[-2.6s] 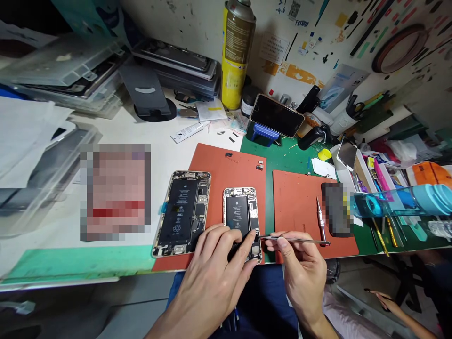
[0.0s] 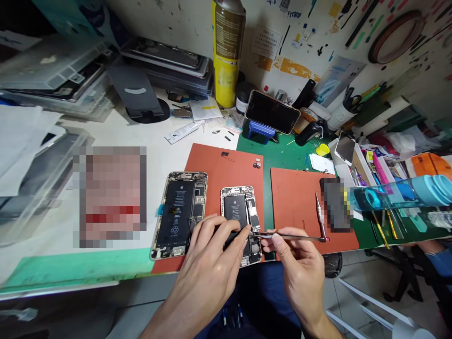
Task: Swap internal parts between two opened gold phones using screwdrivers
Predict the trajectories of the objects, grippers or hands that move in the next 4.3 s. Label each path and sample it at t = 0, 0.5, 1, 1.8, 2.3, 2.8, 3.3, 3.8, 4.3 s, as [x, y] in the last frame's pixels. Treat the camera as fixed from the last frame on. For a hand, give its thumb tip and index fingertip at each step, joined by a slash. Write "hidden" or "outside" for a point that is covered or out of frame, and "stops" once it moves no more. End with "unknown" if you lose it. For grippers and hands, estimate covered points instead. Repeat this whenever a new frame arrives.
metal tweezers: [291, 237] [291, 239] [291, 242] [291, 247] [292, 247] [293, 250] [293, 245] stops
left hand: [238, 240]/[252, 228] [234, 241]/[251, 227] [231, 241]/[253, 224] [234, 240]/[251, 224] [231, 242]/[250, 224] [230, 243]/[249, 224] stops
right hand: [276, 236]/[276, 234] [276, 238]/[276, 235] [276, 240]/[275, 237] [273, 245]/[273, 240] [275, 245]/[275, 241] [275, 248]/[274, 242] [278, 244]/[279, 238] stops

